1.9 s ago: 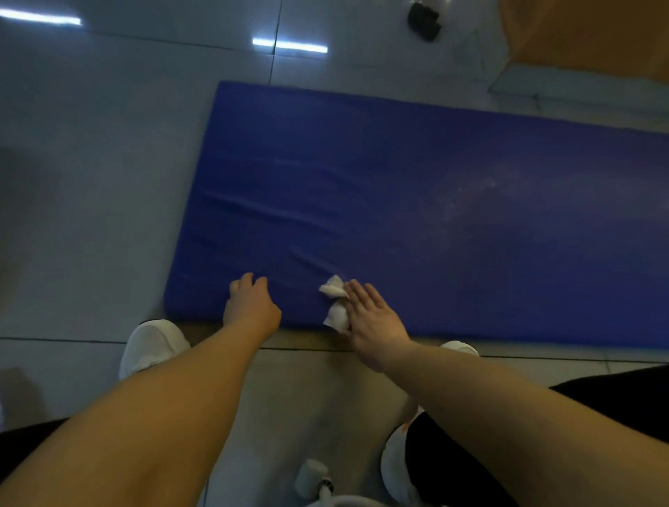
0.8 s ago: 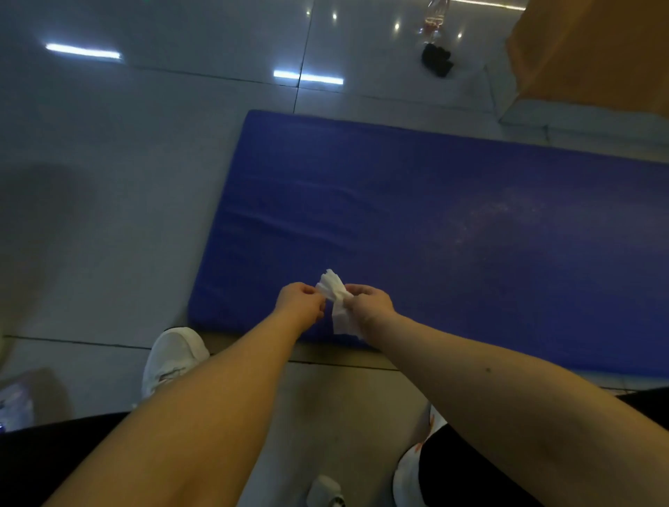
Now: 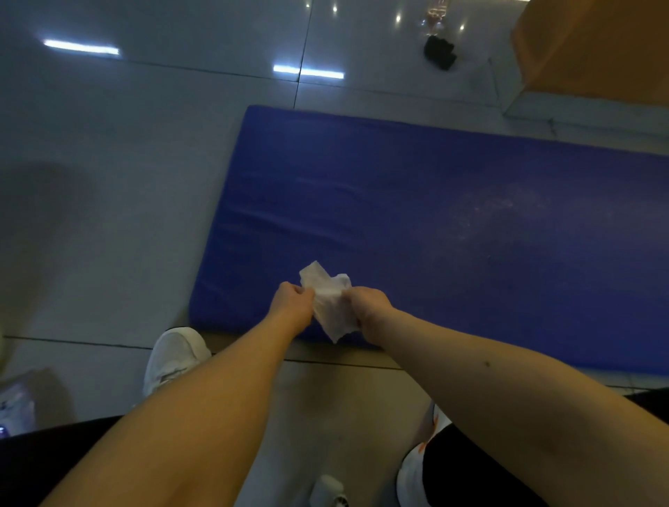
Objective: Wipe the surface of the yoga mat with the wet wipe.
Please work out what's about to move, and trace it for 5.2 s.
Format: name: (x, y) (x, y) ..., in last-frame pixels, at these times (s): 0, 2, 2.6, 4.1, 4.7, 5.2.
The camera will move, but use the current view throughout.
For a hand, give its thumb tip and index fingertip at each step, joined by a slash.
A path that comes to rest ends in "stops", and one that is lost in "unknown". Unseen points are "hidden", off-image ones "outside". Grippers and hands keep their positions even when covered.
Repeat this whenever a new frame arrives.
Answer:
white wet wipe: (329, 300) (334, 142) (373, 175) (321, 129) (402, 127) (323, 120)
left hand: (311, 289)/(305, 292) (320, 185)/(320, 175) (303, 206)/(302, 203) (308, 208)/(287, 167) stops
right hand: (342, 298)/(340, 298) (355, 124)/(348, 116) (375, 176)/(377, 173) (305, 149)/(319, 131) (384, 134)/(403, 127) (303, 139)/(312, 121)

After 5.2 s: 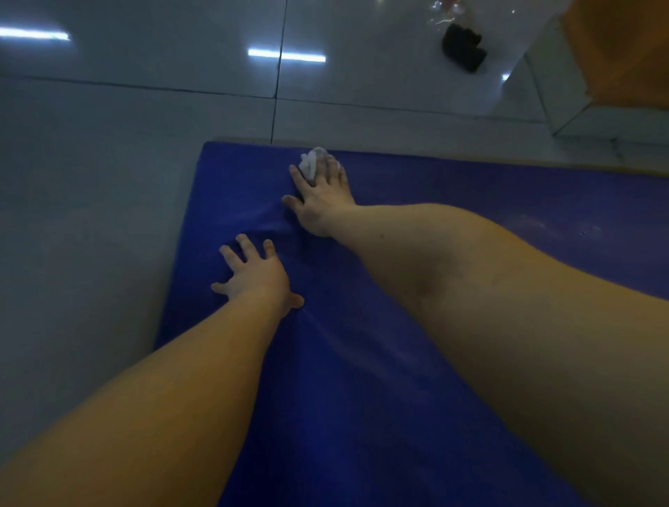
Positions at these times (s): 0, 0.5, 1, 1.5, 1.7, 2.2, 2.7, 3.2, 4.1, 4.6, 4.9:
white wet wipe: (315, 163) (434, 164) (356, 175) (374, 180) (359, 164) (443, 159) (319, 166) (403, 180) (317, 213) (283, 189) (401, 183)
right hand: (287, 194)/(298, 163) (410, 171)/(445, 165) (359, 168)/(379, 151) (339, 198)/(363, 175) (325, 186)/(354, 164) (415, 175)/(446, 158) (302, 199)/(318, 167) (358, 184)/(391, 172) (315, 221)/(317, 214) (295, 209)/(281, 200) (408, 192)/(409, 188)

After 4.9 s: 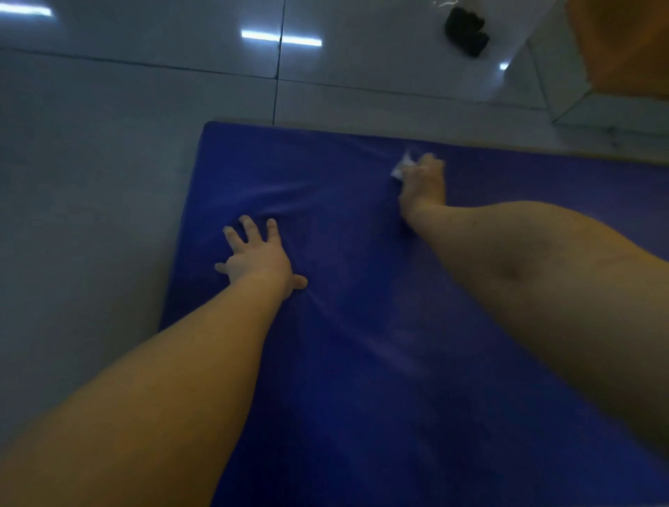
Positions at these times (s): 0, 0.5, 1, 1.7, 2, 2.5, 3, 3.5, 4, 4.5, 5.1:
white wet wipe: (403, 167) (272, 191) (347, 194) (441, 198) (356, 187) (419, 209) (286, 237) (389, 229) (382, 228) (294, 266) (437, 252)
left hand: (307, 283)/(269, 216) (307, 281)/(271, 215) (308, 283)/(270, 216) (309, 282)/(269, 215) (299, 284)/(272, 232) (285, 280)/(272, 250) (304, 323)/(276, 263) stops
right hand: (411, 176)/(411, 172) (274, 196)/(277, 198) (437, 187)/(445, 181) (436, 211)/(440, 203) (350, 214)/(353, 193) (407, 210)/(419, 207) (298, 257)/(293, 253) (393, 248)/(388, 231) (383, 243)/(379, 239) (295, 271)/(295, 281) (444, 246)/(448, 250)

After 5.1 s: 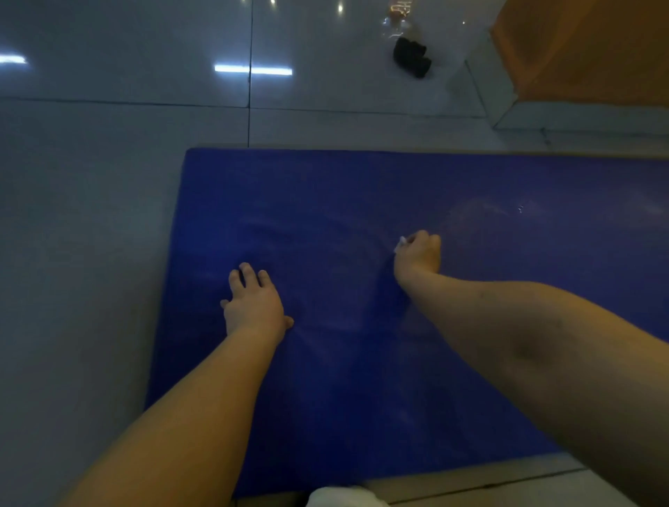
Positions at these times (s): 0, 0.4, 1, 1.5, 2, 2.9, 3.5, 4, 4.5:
white wet wipe: (401, 245) (292, 300) (343, 303) (364, 245) (311, 320) (242, 238) (189, 253) (246, 262) (408, 255)
left hand: (289, 317)/(257, 264) (286, 316)/(258, 265) (290, 318)/(258, 265) (289, 317)/(258, 265) (289, 316)/(257, 264) (190, 322)/(185, 296) (150, 348)/(152, 333) (183, 316)/(177, 301) (293, 318)/(287, 296)
right hand: (405, 239)/(411, 242) (295, 319)/(298, 321) (346, 309)/(350, 310) (368, 248)/(370, 247) (324, 323)/(313, 323) (249, 241)/(249, 240) (199, 265)/(186, 263) (255, 270)/(249, 267) (408, 268)/(412, 258)

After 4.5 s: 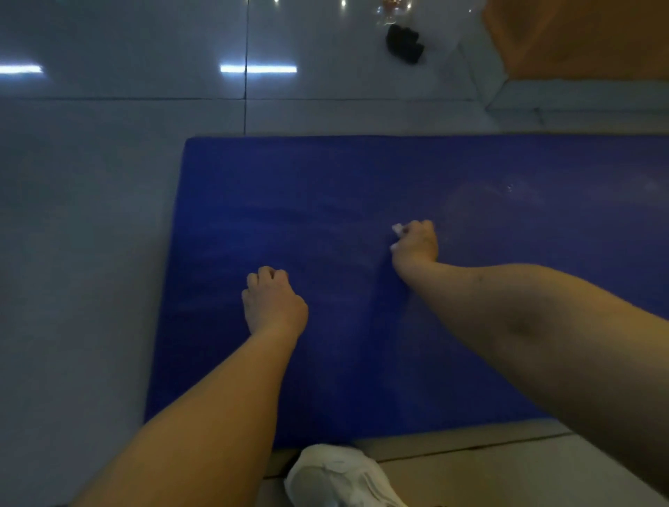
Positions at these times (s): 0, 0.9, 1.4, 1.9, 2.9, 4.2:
white wet wipe: (397, 233) (343, 346) (377, 297) (446, 326) (491, 439) (484, 378)
left hand: (286, 291)/(281, 271) (314, 355)/(304, 330) unknown
right hand: (398, 245)/(402, 236) (346, 344)/(344, 345) (373, 260)/(371, 243) (510, 260)/(513, 278) (501, 432)/(495, 419) (511, 392)/(501, 381)

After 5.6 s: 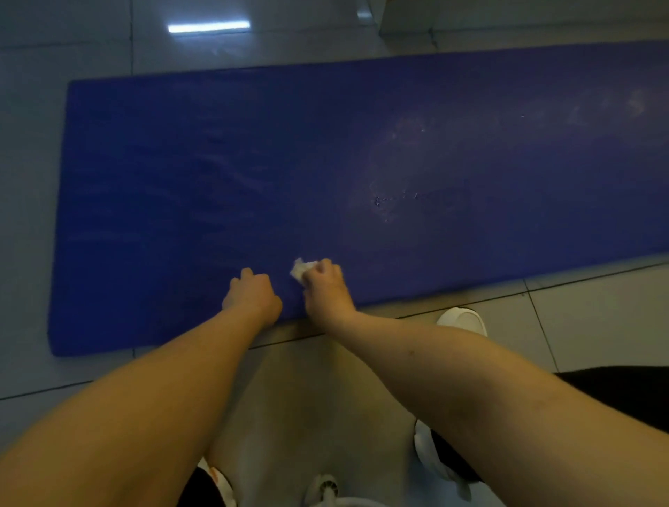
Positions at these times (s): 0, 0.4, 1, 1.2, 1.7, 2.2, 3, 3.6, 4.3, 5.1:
white wet wipe: (303, 271) (309, 278) (330, 261) (293, 274) (400, 242) (297, 268) (275, 258) (333, 215) (397, 189) (390, 173)
left hand: (271, 295)/(265, 287) (273, 294)/(265, 286) (273, 300)/(266, 294) (271, 299)/(263, 288) (273, 297)/(264, 289) (268, 297)/(265, 286) (259, 282)/(260, 278) (268, 252)/(264, 241) (262, 244)/(258, 240) (262, 238)/(257, 235)
right hand: (312, 289)/(308, 274) (326, 291)/(303, 269) (333, 282)/(334, 252) (314, 307)/(300, 294) (401, 258)/(407, 234) (310, 287)/(301, 272) (292, 276)/(284, 271) (336, 230)/(333, 219) (396, 203)/(398, 188) (387, 183)/(395, 172)

